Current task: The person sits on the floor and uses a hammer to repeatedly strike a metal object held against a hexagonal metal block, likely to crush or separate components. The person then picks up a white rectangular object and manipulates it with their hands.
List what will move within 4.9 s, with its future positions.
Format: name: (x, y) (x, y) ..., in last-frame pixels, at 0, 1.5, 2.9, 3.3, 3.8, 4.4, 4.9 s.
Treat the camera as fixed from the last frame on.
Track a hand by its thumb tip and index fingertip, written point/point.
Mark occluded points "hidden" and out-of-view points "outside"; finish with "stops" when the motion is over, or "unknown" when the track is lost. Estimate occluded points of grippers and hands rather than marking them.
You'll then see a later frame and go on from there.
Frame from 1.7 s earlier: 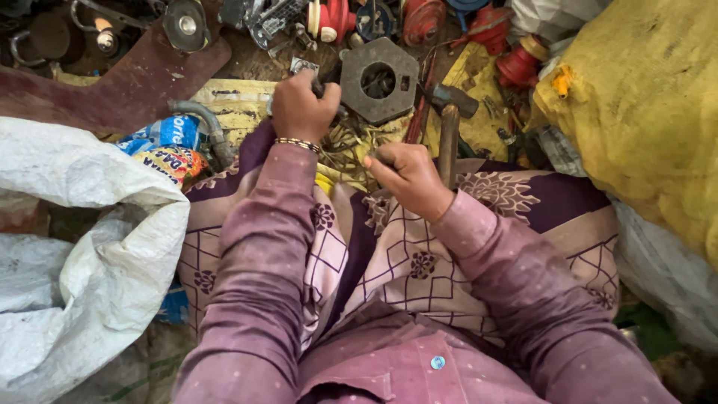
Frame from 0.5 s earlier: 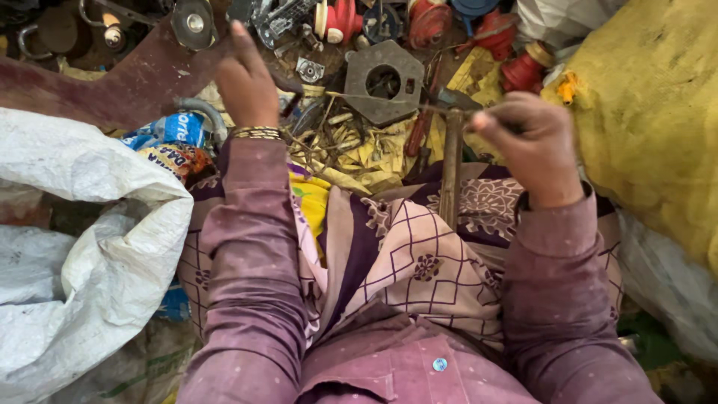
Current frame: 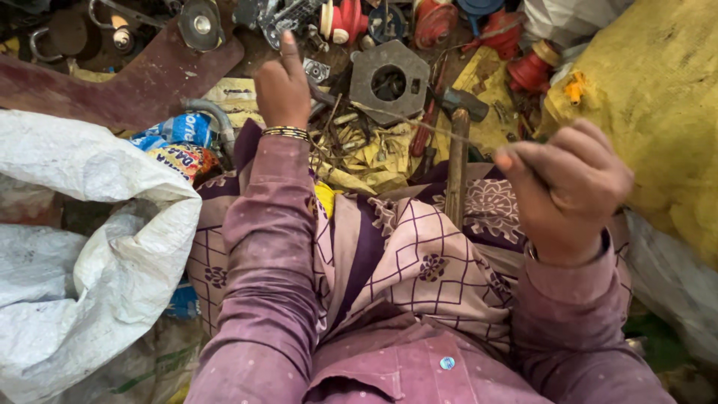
wooden-handled hammer: (458, 148) (458, 148) (458, 148) (452, 144) (448, 143) (386, 149) (381, 142)
metal part with copper wire coil: (315, 94) (353, 117) (255, 52) (353, 104) (350, 120) (353, 124) (354, 129)
left hand: (289, 34)/(298, 82) (346, 58)/(337, 100) (229, 31)/(238, 32) (354, 85)/(356, 88) (347, 105)/(337, 110) (354, 110)/(340, 112) (357, 110)/(342, 107)
right hand: (496, 156)/(511, 159) (371, 170)/(396, 182) (510, 71)/(499, 77) (442, 144)/(475, 130) (454, 115)/(451, 119) (394, 173)/(399, 104) (397, 164)/(414, 97)

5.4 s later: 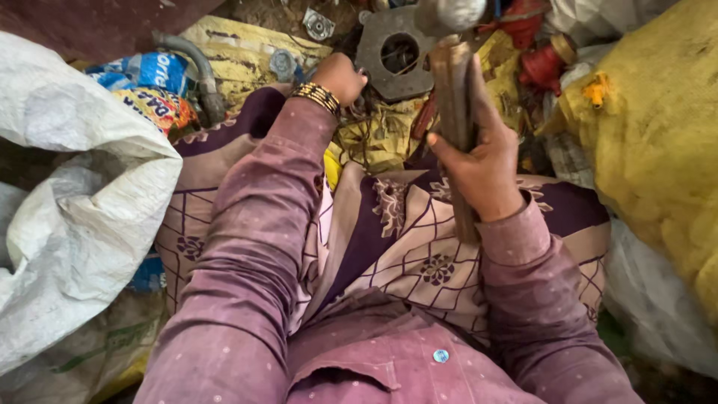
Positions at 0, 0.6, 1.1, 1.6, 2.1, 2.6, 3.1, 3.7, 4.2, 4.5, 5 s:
wooden-handled hammer: (455, 112) (474, 102) (469, 101) (478, 101) (451, 109) (419, 118) (425, 109) (435, 103) (432, 103) (404, 110) (487, 104)
metal part with copper wire coil: (359, 97) (368, 92) (372, 99) (367, 87) (383, 91) (372, 85) (370, 90) (370, 92) (365, 93) (367, 87) (383, 72)
left hand: (366, 78)/(348, 79) (371, 91)/(372, 81) (367, 108)/(370, 94) (367, 76)/(364, 87) (380, 93)/(383, 80) (373, 85)/(366, 66) (363, 70)/(363, 67) (367, 91)/(359, 75) (363, 92)/(359, 63) (358, 85)/(357, 71) (382, 71)/(379, 60)
right hand: (429, 138)/(470, 66) (446, 123)/(495, 59) (439, 128)/(487, 61) (446, 123)/(496, 60) (426, 134)/(463, 67) (406, 141)/(423, 81) (408, 138)/(436, 68) (412, 129)/(442, 60) (414, 130)/(447, 68) (400, 140)/(413, 81) (465, 124)/(491, 80)

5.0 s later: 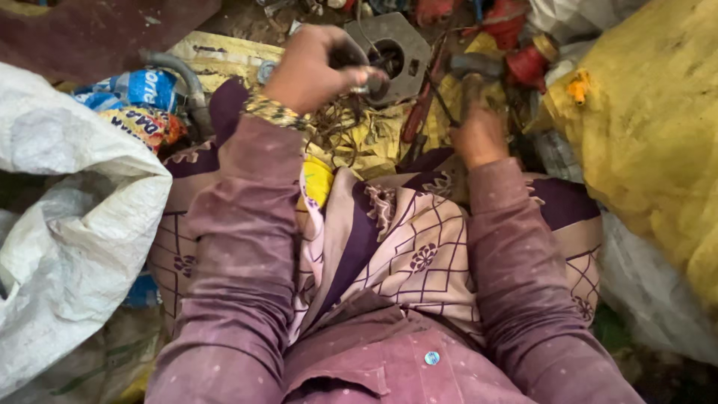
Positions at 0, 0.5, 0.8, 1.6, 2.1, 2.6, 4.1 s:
wooden-handled hammer: (471, 103) (525, 113) stops
metal part with copper wire coil: (365, 79) (390, 88) (368, 98) (364, 91) (374, 113) (365, 109) (329, 47)
left hand: (363, 78)/(359, 67) (387, 71)/(389, 68) (392, 59)/(373, 81) (394, 56)/(356, 75) (401, 86)/(363, 103) (391, 89)/(358, 102) (321, 9)/(321, 15)
right hand: (452, 124)/(475, 79) (463, 81)/(421, 90) (493, 74)/(480, 72) (498, 73)/(499, 67) (457, 82)/(423, 103) (553, 70)/(525, 89) (439, 112)/(436, 92)

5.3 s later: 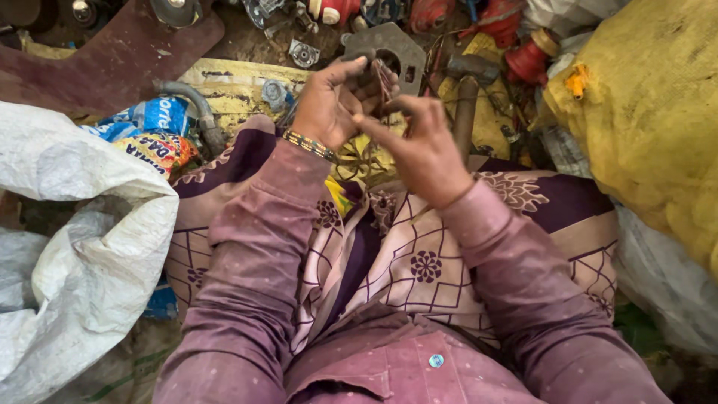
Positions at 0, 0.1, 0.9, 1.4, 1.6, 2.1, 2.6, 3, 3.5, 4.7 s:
metal part with copper wire coil: (379, 85) (379, 86) (397, 98) (365, 59) (373, 76) (353, 101) (328, 90) (340, 98) (353, 109) (359, 116)
left hand: (356, 62)/(370, 59) (355, 62)/(373, 60) (382, 73)/(394, 102) (346, 47)/(347, 39) (357, 47)/(357, 39) (332, 39)/(350, 64) (321, 26)/(317, 58) (337, 35)/(327, 67) (357, 44)/(334, 78) (378, 58)/(353, 93)
right hand: (403, 133)/(366, 116) (387, 134)/(372, 125) (486, 83)/(468, 88) (462, 100)/(479, 66) (459, 85)/(460, 70) (376, 149)/(368, 145) (364, 156)/(388, 179) (418, 140)/(430, 148) (392, 140)/(397, 122) (444, 93)/(459, 74)

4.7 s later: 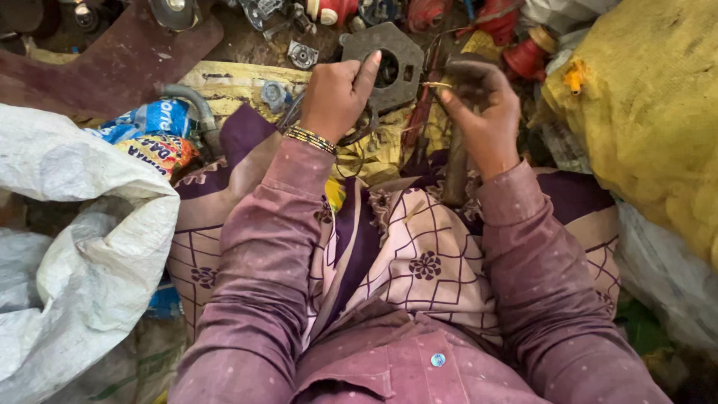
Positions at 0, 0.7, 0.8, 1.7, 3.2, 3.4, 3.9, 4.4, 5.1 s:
wooden-handled hammer: (460, 123) (460, 123) (460, 123) (460, 123) (469, 111) (478, 111) (461, 107) (397, 131) (402, 123)
metal part with copper wire coil: (359, 117) (354, 112) (352, 113) (363, 110) (371, 79) (366, 96) (355, 103) stops
left hand: (378, 59)/(353, 94) (361, 46)/(342, 79) (359, 45)/(336, 85) (369, 66)/(346, 107) (351, 67)/(353, 57) (355, 82)/(361, 87) (343, 84)/(342, 95) (341, 87)/(334, 94) (340, 91)/(331, 94)
right hand: (443, 94)/(458, 75) (400, 128)/(414, 108) (398, 130)/(415, 121) (417, 120)/(429, 127) (470, 92)/(467, 98) (475, 87)/(473, 96) (464, 118)/(491, 61) (418, 154)/(433, 93) (422, 151)/(440, 87)

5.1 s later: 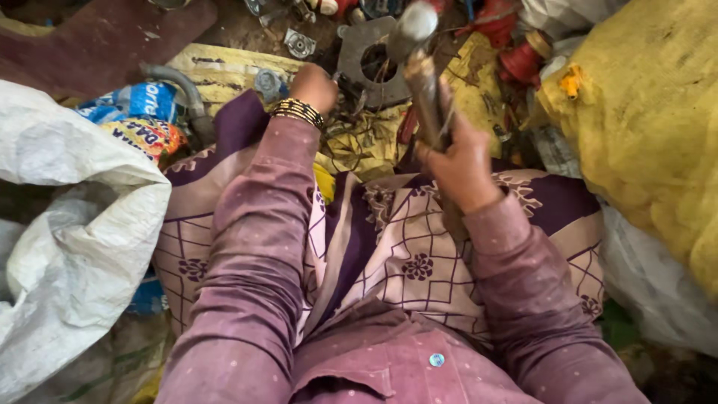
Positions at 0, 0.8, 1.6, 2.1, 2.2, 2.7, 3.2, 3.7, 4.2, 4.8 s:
wooden-handled hammer: (430, 112) (411, 121) (425, 123) (404, 127) (425, 124) (402, 118) (411, 120) (423, 113) (432, 107) (426, 105)
left hand: (338, 83)/(328, 86) (340, 81)/(331, 77) (336, 82)/(330, 77) (341, 82)/(333, 76) (340, 82)/(333, 74) (340, 89)/(333, 87) (350, 92)/(337, 88) stops
right hand: (423, 147)/(446, 84) (406, 152)/(412, 87) (415, 149)/(432, 89) (406, 156)/(408, 94) (414, 150)/(427, 82) (402, 143)/(408, 83) (406, 145)/(410, 84) (411, 141)/(423, 87) (417, 132)/(442, 72) (411, 133)/(430, 77)

